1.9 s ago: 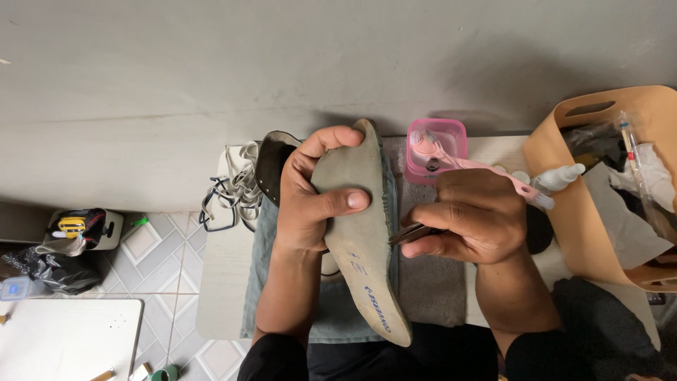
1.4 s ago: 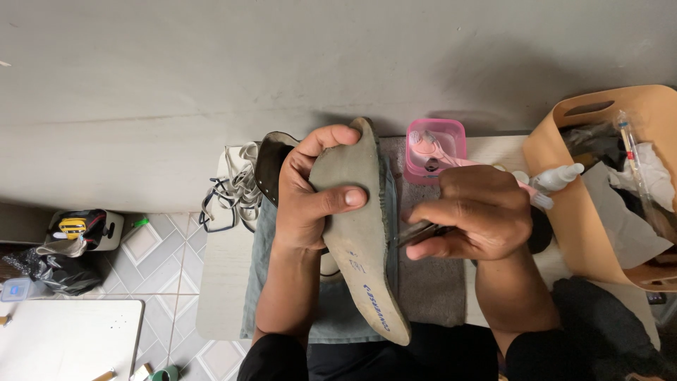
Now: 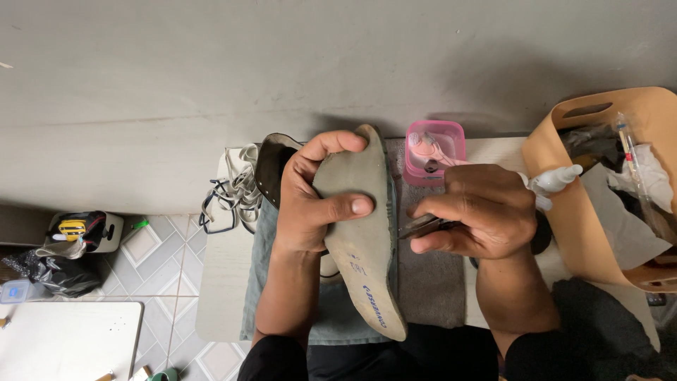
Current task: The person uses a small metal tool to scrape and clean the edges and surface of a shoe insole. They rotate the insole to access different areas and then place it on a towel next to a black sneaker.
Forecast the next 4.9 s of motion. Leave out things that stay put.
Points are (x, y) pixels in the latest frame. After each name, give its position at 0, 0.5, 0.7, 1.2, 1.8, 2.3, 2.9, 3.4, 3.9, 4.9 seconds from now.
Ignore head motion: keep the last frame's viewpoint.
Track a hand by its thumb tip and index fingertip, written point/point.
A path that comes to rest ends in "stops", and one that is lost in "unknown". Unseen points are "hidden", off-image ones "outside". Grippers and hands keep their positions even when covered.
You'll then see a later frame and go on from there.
gray Converse insole: (360, 233) (371, 231) (374, 231) (376, 232) (380, 231) (382, 237) (389, 234) (408, 239) (424, 214) (372, 246)
small metal snips: (424, 226) (435, 221) (438, 220) (444, 215) (448, 201) (455, 195) (468, 213) (482, 211) (512, 204) (463, 230)
left hand: (369, 204)/(357, 148) (387, 238)/(377, 178) (389, 244)/(380, 186) (391, 256)/(390, 202) (400, 251)/(395, 181) (400, 261)/(402, 193) (412, 249)/(406, 170) (401, 208)/(403, 190) (414, 199)/(415, 184) (419, 256)/(380, 234)
right hand: (417, 244)/(421, 207) (424, 237)/(433, 201) (427, 238)/(437, 201) (435, 232)/(446, 199) (441, 218)/(440, 180) (445, 212)/(446, 190) (427, 236)/(429, 182) (443, 197)/(453, 197) (474, 189)/(483, 183) (461, 252)/(433, 215)

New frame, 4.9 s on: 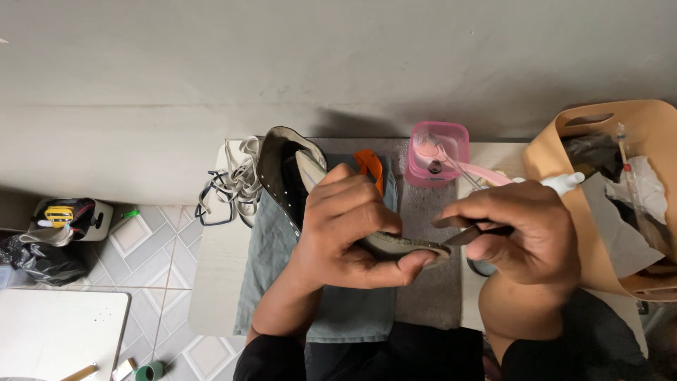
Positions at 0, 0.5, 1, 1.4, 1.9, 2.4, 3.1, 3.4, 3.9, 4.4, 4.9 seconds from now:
gray Converse insole: (386, 243) (382, 239) (381, 236) (382, 235) (382, 235) (389, 212) (422, 197) (371, 152) (328, 183) (336, 193) (366, 220)
small metal snips: (476, 232) (459, 230) (460, 224) (451, 227) (447, 227) (467, 221) (504, 267) (518, 261) (501, 247) (456, 193) (439, 205)
left hand: (435, 256)/(394, 232) (430, 246)/(387, 230) (428, 241)/(389, 227) (425, 241)/(392, 225) (426, 237)/(392, 225) (429, 230)/(400, 189) (387, 139)/(379, 99) (325, 110)/(285, 71) (282, 136)/(197, 115) (326, 158)/(176, 150) (357, 203)/(232, 155)
right hand: (476, 253)/(444, 215) (448, 243)/(444, 227) (448, 234)/(446, 226) (437, 241)/(442, 229) (433, 240)/(444, 231) (427, 209)/(436, 214) (462, 244)/(461, 217) (476, 239)/(467, 213) (478, 272)/(446, 222) (454, 213)/(440, 176) (434, 217)/(409, 200)

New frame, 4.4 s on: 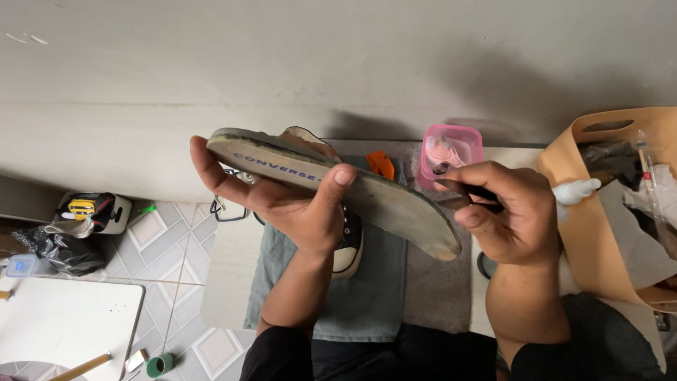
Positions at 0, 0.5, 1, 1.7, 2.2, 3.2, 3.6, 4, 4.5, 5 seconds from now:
gray Converse insole: (349, 190) (377, 218) (378, 220) (377, 217) (379, 216) (397, 250) (400, 251) (399, 251) (400, 245) (406, 249)
small metal snips: (468, 195) (451, 205) (448, 212) (447, 209) (454, 198) (451, 222) (450, 219) (490, 195) (465, 216) (468, 213)
left hand: (340, 156)/(199, 145) (369, 200)/(251, 151) (372, 199)/(252, 164) (368, 195)/(250, 161) (368, 200)/(253, 151) (420, 230)/(371, 125) (421, 228)/(367, 125) (420, 229)/(371, 125) (427, 260)/(401, 158) (434, 260)/(396, 165)
right hand: (465, 214)/(453, 178) (445, 217)/(420, 200) (438, 219)/(429, 217) (436, 213)/(436, 213) (449, 203)/(440, 192) (448, 239)/(444, 203) (448, 233)/(450, 201) (495, 217)/(462, 182) (465, 233)/(461, 197) (464, 230)/(459, 198)

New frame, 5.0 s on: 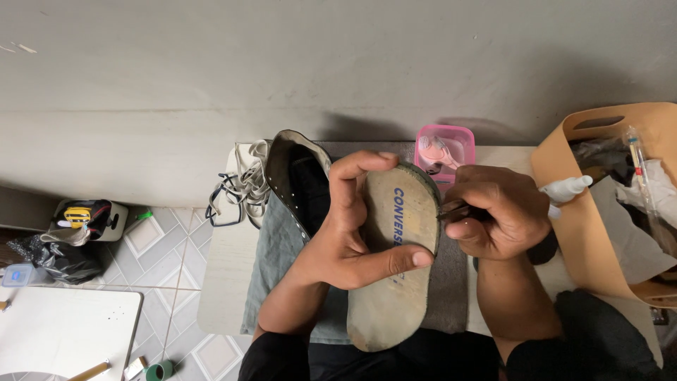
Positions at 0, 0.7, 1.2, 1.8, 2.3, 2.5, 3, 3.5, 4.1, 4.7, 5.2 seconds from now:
gray Converse insole: (396, 248) (395, 245) (397, 242) (400, 241) (391, 226) (396, 223) (397, 225) (377, 248) (308, 321) (338, 318) (343, 319)
small metal snips: (457, 211) (479, 203) (459, 208) (455, 210) (485, 192) (481, 203) (470, 202) (533, 206) (517, 358) (511, 363) (510, 363)
left hand: (425, 258)/(384, 165) (425, 256)/(386, 164) (426, 253)/(385, 173) (424, 254)/(378, 175) (423, 233)/(393, 183) (422, 237)/(419, 195) (421, 232)/(420, 196) (405, 245)/(385, 198) (284, 296)/(221, 297) (318, 306)/(268, 299) (320, 310)/(269, 300)
right hand: (453, 227)/(449, 196) (481, 223)/(454, 183) (456, 224)/(444, 188) (454, 225)/(443, 207) (488, 212)/(464, 177) (476, 218)/(463, 179) (465, 215)/(449, 192) (557, 228)/(507, 211) (533, 368)/(495, 346) (517, 368)/(487, 349) (498, 362)/(484, 351)

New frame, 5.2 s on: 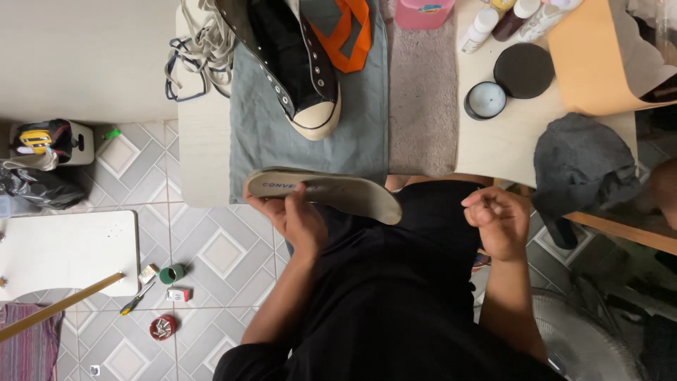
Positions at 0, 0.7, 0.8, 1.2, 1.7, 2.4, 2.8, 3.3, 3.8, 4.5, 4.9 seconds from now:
gray Converse insole: (326, 192) (308, 196) (307, 197) (307, 197) (308, 197) (305, 198) (310, 195) (320, 186) (388, 131) stops
small metal snips: (487, 206) (481, 199) (480, 198) (480, 198) (481, 200) (477, 198) (483, 199) (485, 197) (484, 192) (481, 188) (476, 197)
left hand: (301, 185)/(247, 181) (276, 193)/(228, 191) (275, 193)/(228, 191) (277, 194)/(231, 192) (280, 193)/(234, 190) (277, 195)/(232, 193) (279, 190)/(239, 188) (284, 190)/(234, 192) (351, 176)/(324, 165) (306, 249)/(318, 231) (364, 183)/(364, 155)

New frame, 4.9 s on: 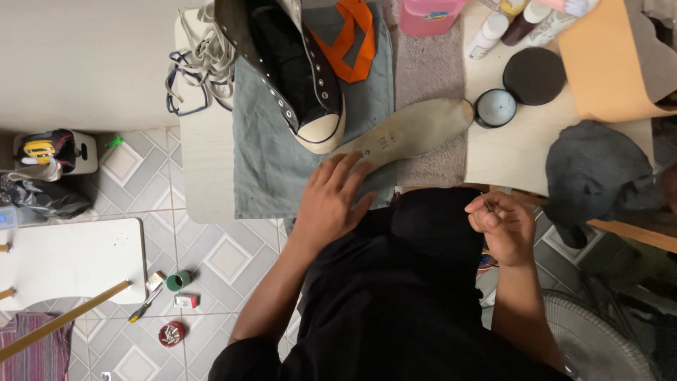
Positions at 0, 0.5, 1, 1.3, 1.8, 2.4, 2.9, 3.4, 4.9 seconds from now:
gray Converse insole: (396, 138) (404, 131) (372, 149) (374, 161) (400, 185) (404, 190) (405, 189) (389, 160) (387, 111)
small metal snips: (487, 205) (496, 208) (454, 215) (426, 220) (413, 224) (413, 224) (414, 224) (488, 184) (458, 231)
left hand: (372, 193)/(371, 165) (388, 170)/(382, 126) (341, 179)/(391, 172) (342, 194)/(374, 176) (376, 245)/(384, 194) (382, 256)/(388, 200) (387, 256)/(387, 201) (390, 216)/(376, 170) (274, 32)/(278, 13)
right hand: (484, 213)/(467, 205) (497, 217)/(475, 206) (441, 222)/(443, 192) (418, 230)/(426, 203) (408, 224)/(413, 205) (408, 227)/(416, 210) (407, 225)/(416, 211) (491, 193)/(490, 155) (437, 236)/(459, 237)

